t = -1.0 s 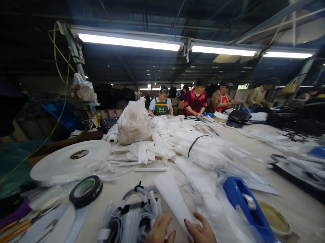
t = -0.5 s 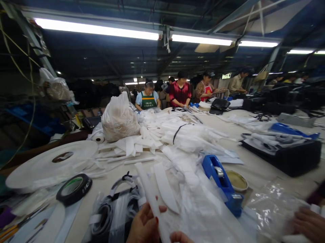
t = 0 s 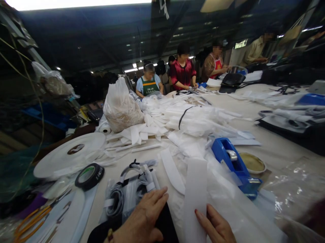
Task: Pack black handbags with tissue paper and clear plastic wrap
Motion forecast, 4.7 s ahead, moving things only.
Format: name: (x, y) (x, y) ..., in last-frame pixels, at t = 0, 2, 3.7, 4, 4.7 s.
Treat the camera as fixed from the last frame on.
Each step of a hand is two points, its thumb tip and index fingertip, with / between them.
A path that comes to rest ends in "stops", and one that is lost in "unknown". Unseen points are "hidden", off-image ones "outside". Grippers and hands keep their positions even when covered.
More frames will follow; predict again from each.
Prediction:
black handbag with wrapped handles: (131, 215) (138, 180) (136, 210) (136, 211) (131, 216)
curved white foam strip: (196, 199) hidden (158, 196) (156, 194) (156, 190)
right hand: (195, 212)/(196, 219) (162, 209)/(163, 208) (166, 238)/(166, 240) (157, 227)/(159, 233) (166, 219)/(168, 230)

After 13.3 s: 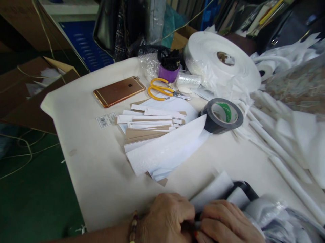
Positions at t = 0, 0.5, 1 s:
black handbag with wrapped handles: (259, 226) outside outside
curved white foam strip: (211, 194) (213, 193) (236, 196)
left hand: (185, 235)/(185, 236) (188, 221)/(198, 196) outside/(206, 205)

